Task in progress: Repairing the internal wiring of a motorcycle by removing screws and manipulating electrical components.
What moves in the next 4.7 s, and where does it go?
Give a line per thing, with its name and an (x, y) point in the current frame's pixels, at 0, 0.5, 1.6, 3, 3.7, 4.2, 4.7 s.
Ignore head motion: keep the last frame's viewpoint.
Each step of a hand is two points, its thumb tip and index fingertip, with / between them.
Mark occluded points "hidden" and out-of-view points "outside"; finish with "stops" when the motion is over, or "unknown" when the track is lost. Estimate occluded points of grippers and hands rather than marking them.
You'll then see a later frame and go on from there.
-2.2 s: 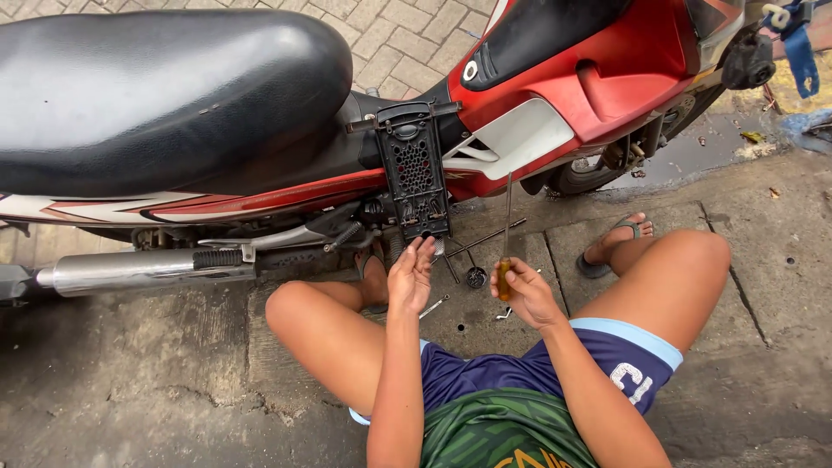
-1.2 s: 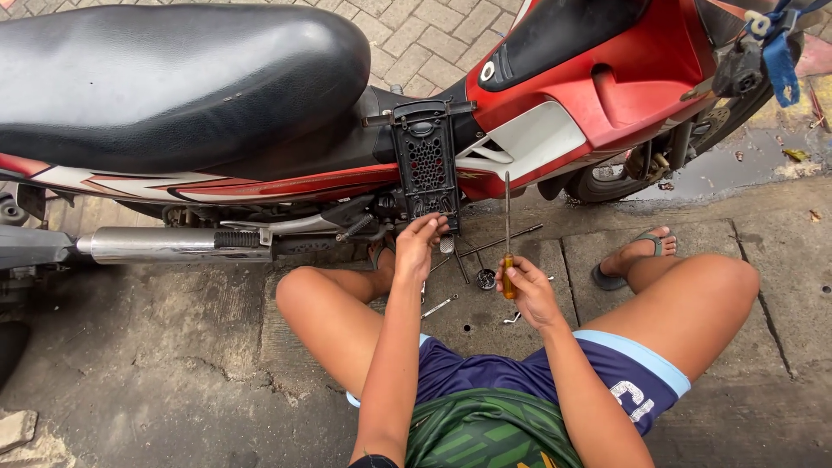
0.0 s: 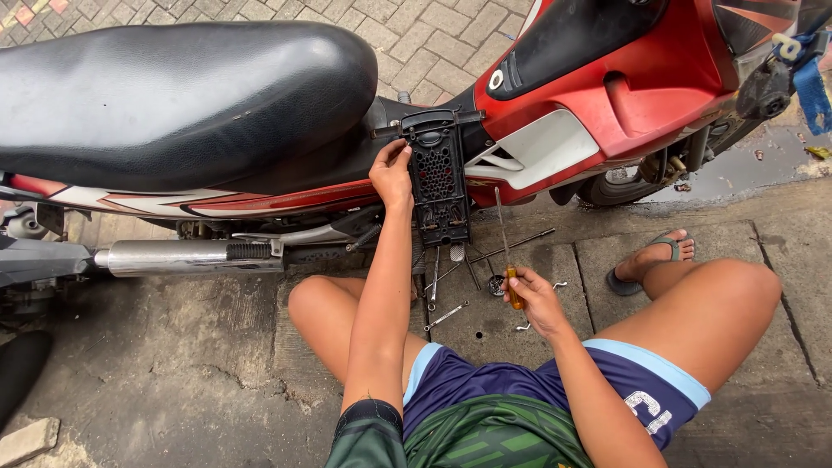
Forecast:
yellow-handled screwdriver: (507, 252) (504, 251) (503, 253) (464, 200) (426, 153) (423, 151) (405, 147)
right hand: (512, 281)/(507, 273) (510, 279)/(505, 272) (509, 282)/(505, 273) (488, 227)/(491, 216) (451, 171)/(453, 161) (445, 167)/(448, 157) (425, 167)/(426, 155)

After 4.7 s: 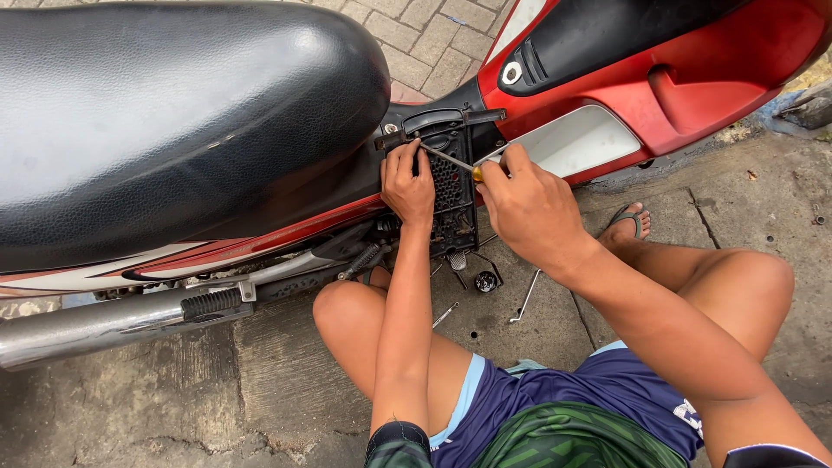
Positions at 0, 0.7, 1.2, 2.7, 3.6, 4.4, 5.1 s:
right hand: (485, 186)/(490, 173) (473, 193)/(472, 176) (471, 195)/(454, 154) (462, 165)/(475, 150) (475, 185)/(470, 131) (468, 176)/(455, 141) (472, 174)/(451, 126)

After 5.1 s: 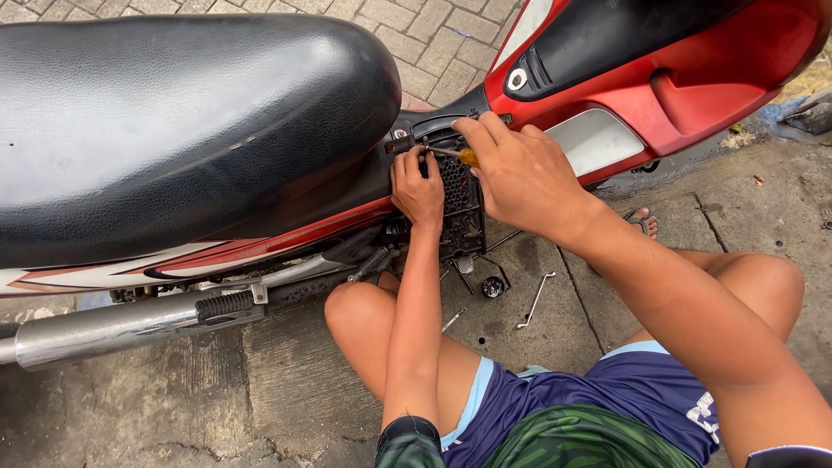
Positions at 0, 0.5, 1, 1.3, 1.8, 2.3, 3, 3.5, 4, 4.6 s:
right hand: (481, 171)/(461, 125) (466, 159)/(472, 128) (468, 155)/(456, 127) (470, 156)/(467, 95) (465, 154)/(462, 112) (477, 166)/(448, 128) (477, 170)/(463, 130) (471, 156)/(479, 137) (469, 163)/(468, 142) (476, 172)/(469, 149)

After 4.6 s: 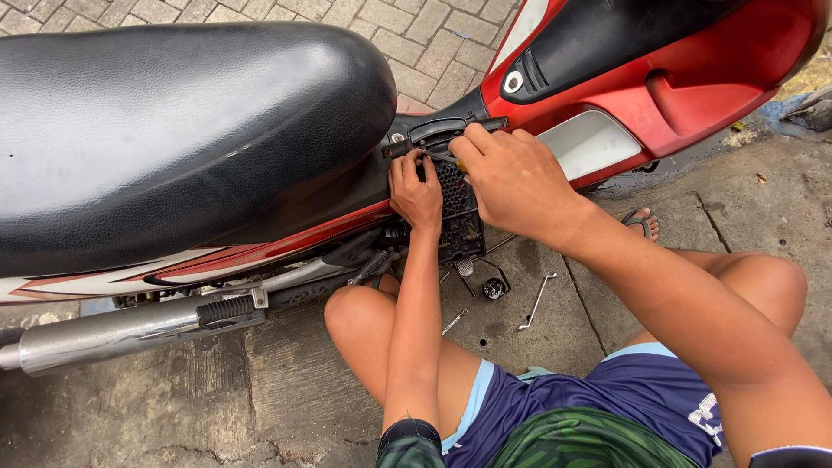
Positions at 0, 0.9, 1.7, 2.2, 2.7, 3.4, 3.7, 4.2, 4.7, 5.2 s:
yellow-handled screwdriver: (451, 160) (443, 160) (449, 158) (445, 158) (449, 160) (448, 162) (449, 165) (445, 164) (432, 168) (435, 159)
right hand: (472, 176)/(463, 153) (461, 175)/(464, 169) (465, 165)/(468, 165) (483, 174)/(465, 163) (464, 171)/(467, 151) (459, 174)/(470, 158) (462, 187)/(465, 156) (455, 176)/(465, 161) (447, 191)/(450, 188) (458, 182)/(459, 178)

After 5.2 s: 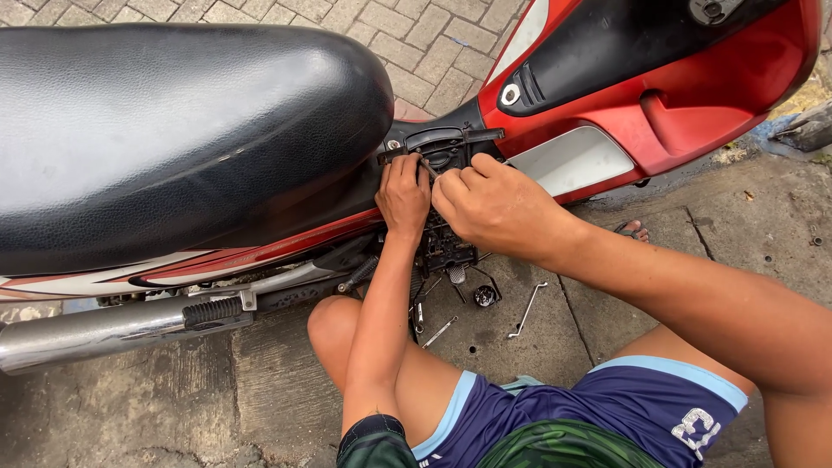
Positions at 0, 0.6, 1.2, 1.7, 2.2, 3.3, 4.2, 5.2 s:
yellow-handled screwdriver: (432, 170) (444, 170) (540, 214) (503, 305) (514, 281) (519, 289) (514, 291) (524, 287)
left hand: (421, 164)/(419, 157) (417, 165)/(416, 157) (423, 162)/(415, 162) (428, 220)/(429, 216) (442, 284)/(450, 282) (423, 165)/(418, 166) (416, 160)/(413, 157) (473, 248)/(457, 233)
right hand: (454, 195)/(454, 190) (476, 183)/(471, 181) (577, 239)/(576, 218) (550, 314)/(545, 317) (543, 311)/(531, 309) (527, 324)/(520, 315) (525, 327)/(518, 316) (525, 338)/(520, 318)

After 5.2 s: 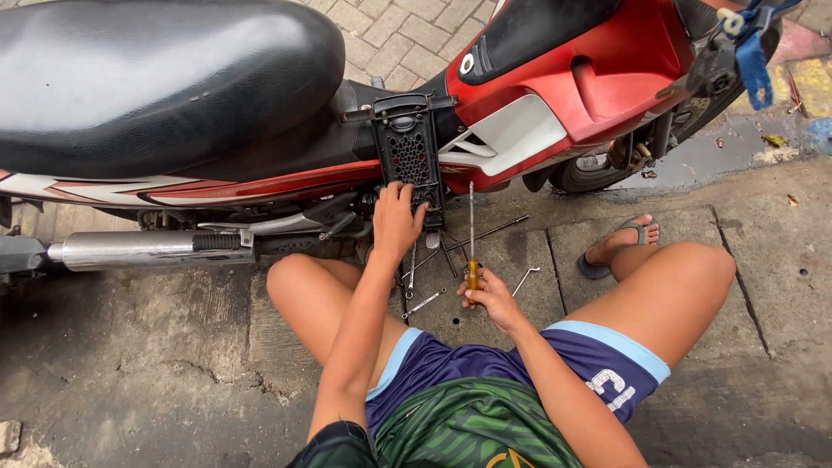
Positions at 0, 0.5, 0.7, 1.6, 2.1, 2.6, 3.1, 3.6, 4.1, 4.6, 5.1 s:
yellow-handled screwdriver: (472, 247) (485, 262) (480, 262) (480, 287) (472, 284) (496, 269) (514, 272) (513, 299) (529, 272) (502, 249) (510, 264)
small round black cup of screws: (471, 270) (471, 270) (471, 270) (471, 270) (477, 270) (490, 284) (508, 255) (478, 260) (473, 265) (474, 262) (474, 256)
left hand: (425, 205)/(411, 190) (455, 256)/(464, 256) (474, 263)/(477, 258) (423, 240)/(426, 223) (400, 232)/(400, 217) (408, 223)/(413, 210) (473, 260)/(472, 258) (475, 265)/(465, 252) (469, 271)/(461, 256) (471, 269)/(464, 254) (466, 260)/(464, 252)
right hand: (464, 294)/(465, 276) (475, 300)/(469, 291) (474, 297)/(469, 291) (483, 277)/(482, 271) (468, 270)/(472, 263) (489, 282)/(492, 286) (512, 270)/(508, 263) (506, 289)/(500, 282) (521, 265)/(511, 258) (493, 262)/(494, 258) (499, 252)/(496, 255)

